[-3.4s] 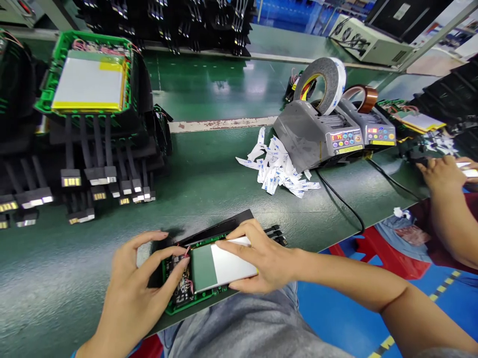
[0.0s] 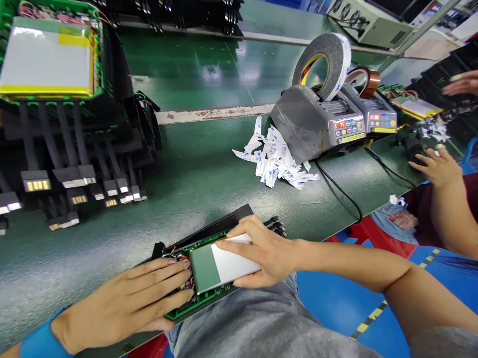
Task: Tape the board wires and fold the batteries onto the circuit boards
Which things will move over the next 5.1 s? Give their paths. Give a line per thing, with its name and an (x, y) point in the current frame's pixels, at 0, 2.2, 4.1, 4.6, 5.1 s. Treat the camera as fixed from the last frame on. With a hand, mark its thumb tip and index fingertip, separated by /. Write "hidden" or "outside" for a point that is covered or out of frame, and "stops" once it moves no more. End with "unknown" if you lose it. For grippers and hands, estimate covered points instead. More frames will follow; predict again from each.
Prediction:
green circuit board housing with black cables: (204, 272) (207, 283) (207, 283) (206, 280) (205, 278)
small piece of amber tape: hidden hidden hidden (365, 139) (217, 254)
left hand: (171, 313)/(190, 292) (132, 257)/(132, 226) unknown
right hand: (233, 286)/(218, 245) (187, 243)/(163, 246) (372, 147)/(361, 149) (380, 131)/(376, 134) (222, 263)/(228, 254)

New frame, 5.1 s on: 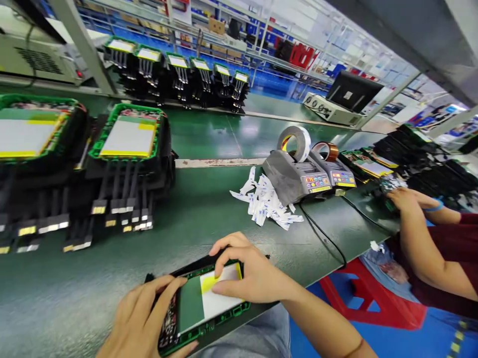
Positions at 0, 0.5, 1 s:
flat silver battery with yellow edges: (211, 295) (204, 301) (202, 303)
small piece of amber tape: (211, 281) (196, 284) (194, 284)
right hand: (215, 291)/(221, 282) (192, 285)/(200, 260) (192, 297)/(193, 280)

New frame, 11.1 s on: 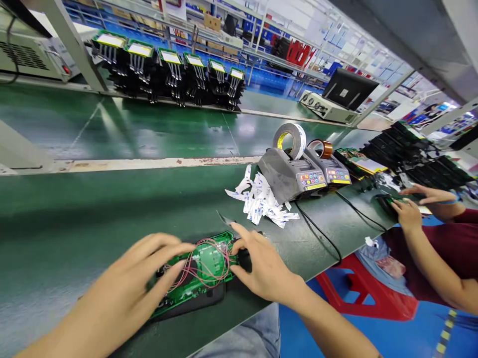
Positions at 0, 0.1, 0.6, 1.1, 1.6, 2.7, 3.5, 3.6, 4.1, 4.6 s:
green circuit board housing with red wires: (196, 271) (198, 277) (199, 276) (200, 277) (197, 278) (196, 282) (195, 273) stops
black double-sided tape strip with white backing: (225, 219) (223, 216) (230, 218) (235, 214) (235, 209) (230, 207) (215, 218) (213, 220) (211, 226) (219, 222)
left hand: (176, 268)/(189, 252) (211, 246)/(217, 247) (237, 249)/(223, 258) (244, 251)/(226, 260) (237, 254)/(222, 262) (233, 253)/(225, 262) (224, 243)/(212, 242) (222, 243)/(211, 242) (224, 236)/(210, 238) (218, 233)/(202, 242)
right hand: (236, 265)/(230, 225) (235, 262)/(230, 222) (236, 261)/(240, 222) (236, 262)/(242, 220) (233, 266)/(241, 217) (235, 255)/(231, 211) (237, 259)/(223, 223) (237, 259)/(222, 224) (237, 260)/(217, 227) (236, 259)/(219, 222)

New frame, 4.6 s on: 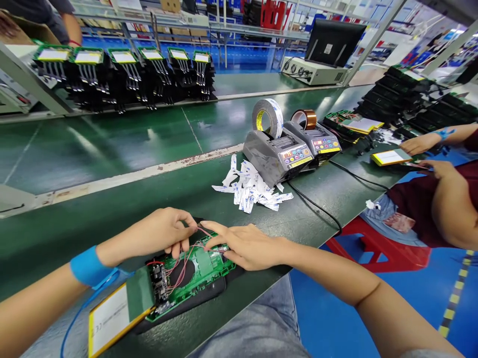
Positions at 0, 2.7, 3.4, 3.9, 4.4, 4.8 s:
black double-sided tape strip with white backing: (200, 223) (207, 255) (209, 272) (203, 273) (205, 277) (203, 273)
left hand: (203, 233)/(189, 245) (180, 292)/(201, 287) (193, 295)/(193, 297) (187, 294)/(197, 296) (183, 293)/(195, 300) (184, 293)/(195, 300)
right hand: (226, 254)/(198, 224) (231, 279)/(209, 255) (230, 282)/(212, 266) (202, 284)/(208, 270) (201, 277)/(195, 267) (201, 280)/(197, 263)

